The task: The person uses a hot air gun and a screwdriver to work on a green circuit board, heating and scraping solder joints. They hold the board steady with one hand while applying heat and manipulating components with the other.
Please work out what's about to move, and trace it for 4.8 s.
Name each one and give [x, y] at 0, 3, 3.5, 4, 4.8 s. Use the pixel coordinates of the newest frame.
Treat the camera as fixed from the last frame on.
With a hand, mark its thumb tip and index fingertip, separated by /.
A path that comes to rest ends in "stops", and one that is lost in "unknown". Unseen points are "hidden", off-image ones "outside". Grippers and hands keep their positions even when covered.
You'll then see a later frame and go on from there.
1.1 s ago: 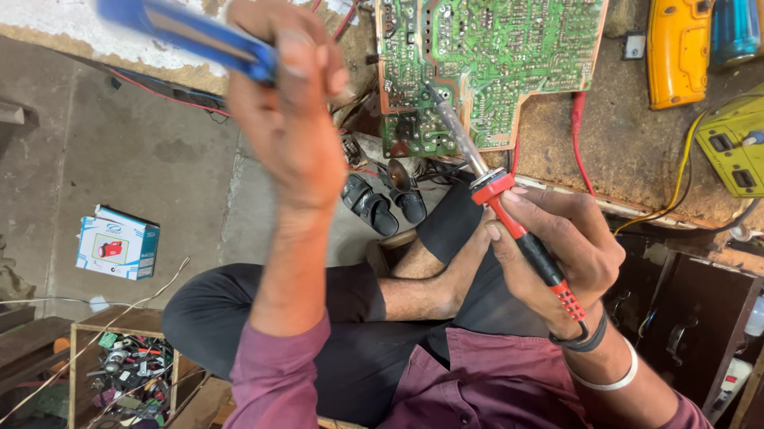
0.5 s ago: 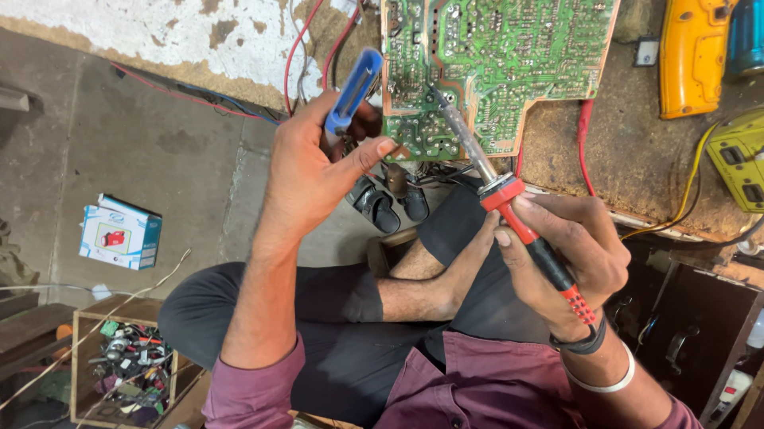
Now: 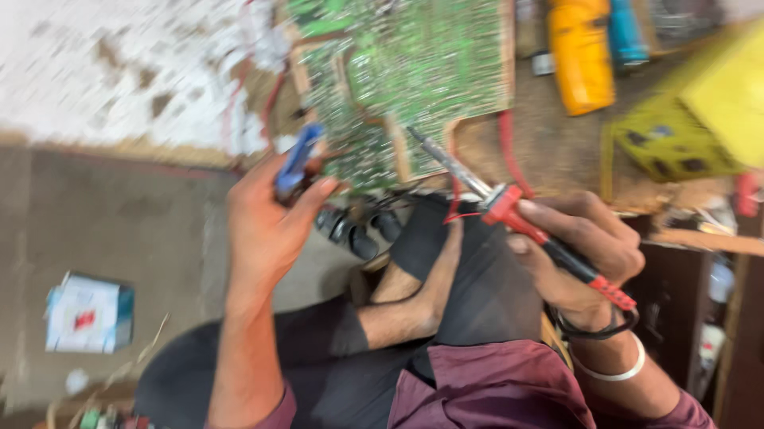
blue desoldering pump: [296, 167] [311, 161] stops
green circuit board: [400, 77] [418, 59] [414, 65] stops
green screwdriver: hidden hidden outside outside [477, 5]
left hand: [329, 183]/[313, 169] [341, 172]/[326, 165] [343, 179]/[326, 172] stops
right hand: [511, 226]/[530, 200] [517, 9]/outside [451, 30]/[446, 13] [426, 38]/[431, 29] [445, 46]/[440, 30]

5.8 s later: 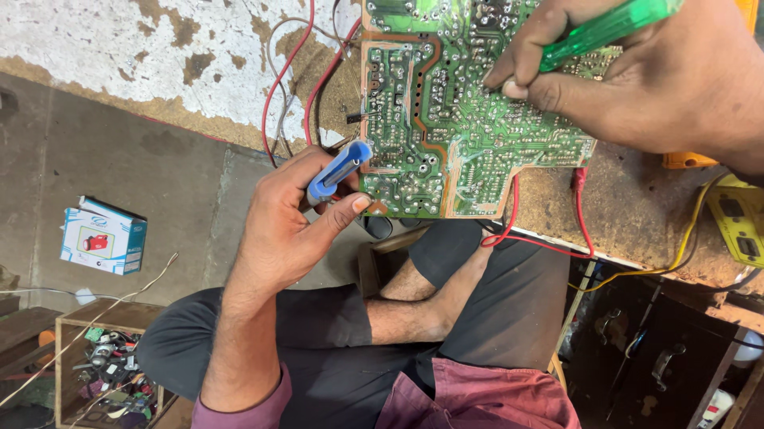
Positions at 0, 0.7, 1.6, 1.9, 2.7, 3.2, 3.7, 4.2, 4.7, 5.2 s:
blue desoldering pump: [334, 175] [327, 167] [338, 118] [348, 116] [355, 124] [341, 117] stops
green circuit board: [475, 89] [472, 83] [478, 83] [482, 86] [492, 86] [491, 85] [493, 86] [493, 81] [484, 83] [484, 76]
green screwdriver: [585, 40] [569, 72] [649, 30] [648, 20] [548, 138] [537, 165] [543, 152] [561, 102] [529, 133] [527, 121]
left hand: [366, 200]/[351, 184] [366, 201]/[351, 168] [396, 152]/[352, 121] [402, 152]/[354, 110] [402, 152]/[353, 101] [384, 149]/[358, 98] [386, 150]/[360, 103] [384, 146]/[362, 136] stops
right hand: [533, 85]/[517, 80] [517, 102]/[496, 88] outside/[536, 21] [552, 35]/[545, 38] [529, 164]/[500, 140] [522, 191]/[494, 174] [522, 181]/[497, 154] [525, 126]/[514, 88] [502, 143]/[476, 115] [496, 133]/[472, 105]

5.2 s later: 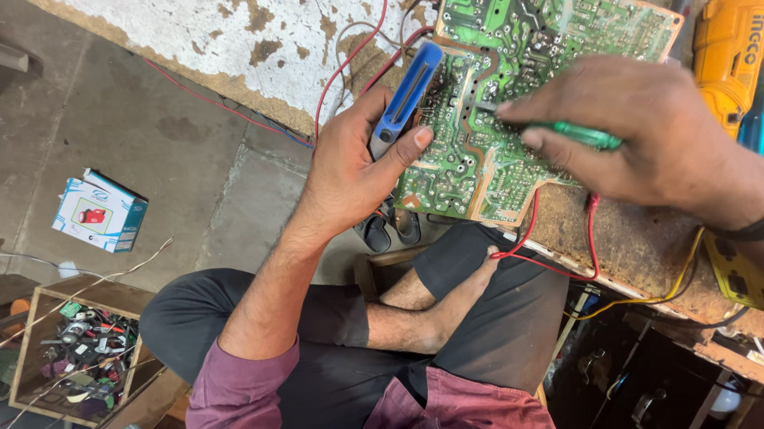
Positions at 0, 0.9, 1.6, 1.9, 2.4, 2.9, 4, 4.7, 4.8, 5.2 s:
green circuit board: [525, 89] [520, 106] [522, 100] [515, 104] [517, 86] [518, 85] [514, 106] [516, 86] [518, 98] [527, 94]
green screwdriver: [559, 127] [561, 106] [564, 94] [558, 106] [547, 121] [545, 125] [551, 115] [551, 121] [561, 93] [547, 146]
right hand: [531, 135]/[513, 110] [531, 131]/[514, 101] [539, 121]/[516, 92] [533, 117]/[519, 86] [535, 123]/[518, 100] [536, 125]/[511, 96] [536, 122]/[513, 91] [529, 126]/[509, 96] [531, 114]/[515, 82] [520, 164]/[500, 137]

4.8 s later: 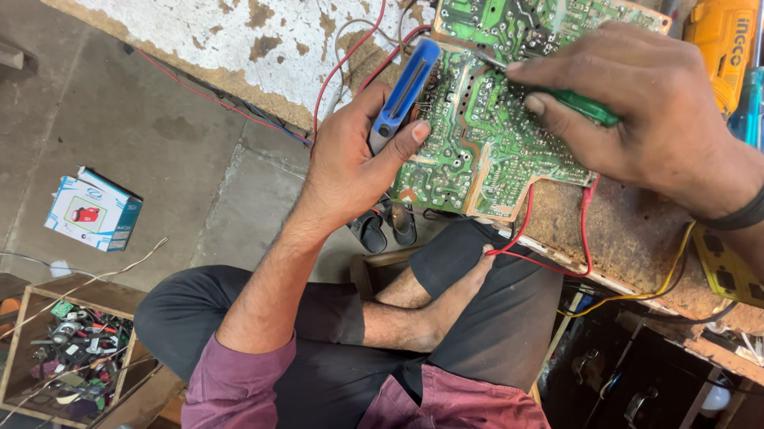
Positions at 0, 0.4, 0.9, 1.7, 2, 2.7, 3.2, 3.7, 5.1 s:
blue desoldering pump: [400, 100] [402, 102] [404, 101] [421, 110] [418, 117] [416, 118] [404, 123] [407, 120] [424, 115]
green circuit board: [513, 98] [522, 94] [523, 91] [517, 71] [524, 84] [532, 73] [514, 95] [521, 93] [536, 79]
green screwdriver: [555, 93] [542, 144] [548, 135] [547, 126] [543, 128] [543, 125] [525, 120] [530, 148] [552, 133]
left hand: [427, 128]/[408, 118] [432, 130]/[411, 118] [430, 130]/[407, 122] [435, 134]/[408, 115] [435, 134]/[403, 133] [434, 133]/[399, 132] [430, 140]/[394, 145] [431, 137]/[399, 140] [443, 134]/[404, 135]
right hand: [526, 113]/[511, 82] [516, 162]/[496, 136] [530, 155]/[509, 127] [540, 151]/[509, 118] [521, 159]/[490, 125] [533, 145]/[515, 114] [529, 139]/[524, 114] [507, 177]/[473, 143] [519, 166]/[479, 136]

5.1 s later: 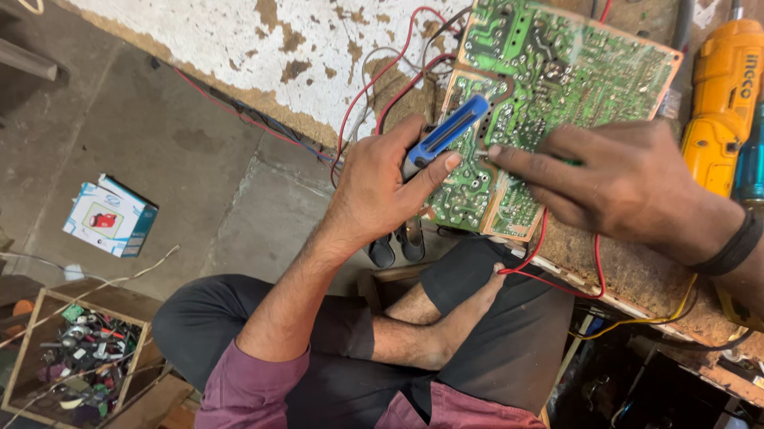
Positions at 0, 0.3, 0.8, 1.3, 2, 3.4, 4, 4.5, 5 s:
green screwdriver: [561, 160] [544, 163] [534, 176] [547, 145] [492, 192] [504, 153] [557, 156] [558, 144] [544, 129]
right hand: [530, 189]/[491, 161] [528, 195]/[488, 163] [518, 189]/[486, 165] [530, 170]/[498, 146] [538, 208]/[507, 186] [550, 169]/[521, 152] [526, 182]/[498, 157] [524, 177]/[496, 148] [539, 154]/[510, 126]

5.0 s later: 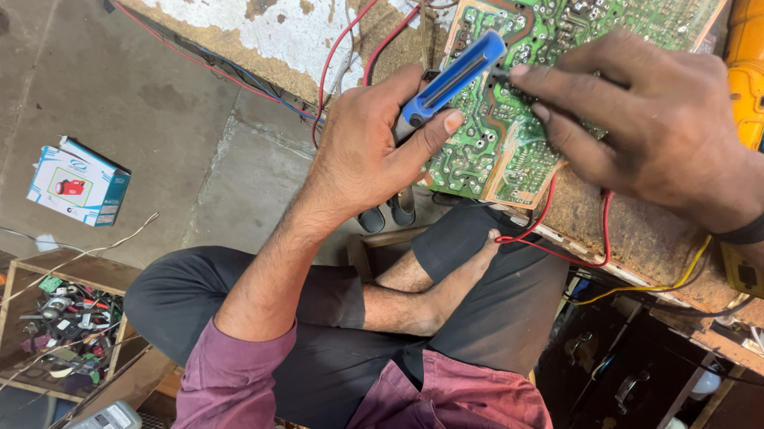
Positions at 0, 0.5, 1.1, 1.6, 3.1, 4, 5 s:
blue desoldering pump: [443, 87] [448, 88] [440, 89] [427, 89] [435, 101] [443, 98] [446, 92]
green circuit board: [559, 50] [557, 60] [555, 72] [550, 61] [566, 65] stops
green screwdriver: [561, 86] [584, 86] [611, 40] [607, 61] [564, 107] [525, 117] [524, 139]
right hand: [553, 116]/[522, 82] [563, 101]/[564, 70] [603, 66]/[601, 23] [585, 77]/[580, 36] [571, 129]/[556, 92] [571, 130]/[544, 113] [573, 149]/[541, 140]

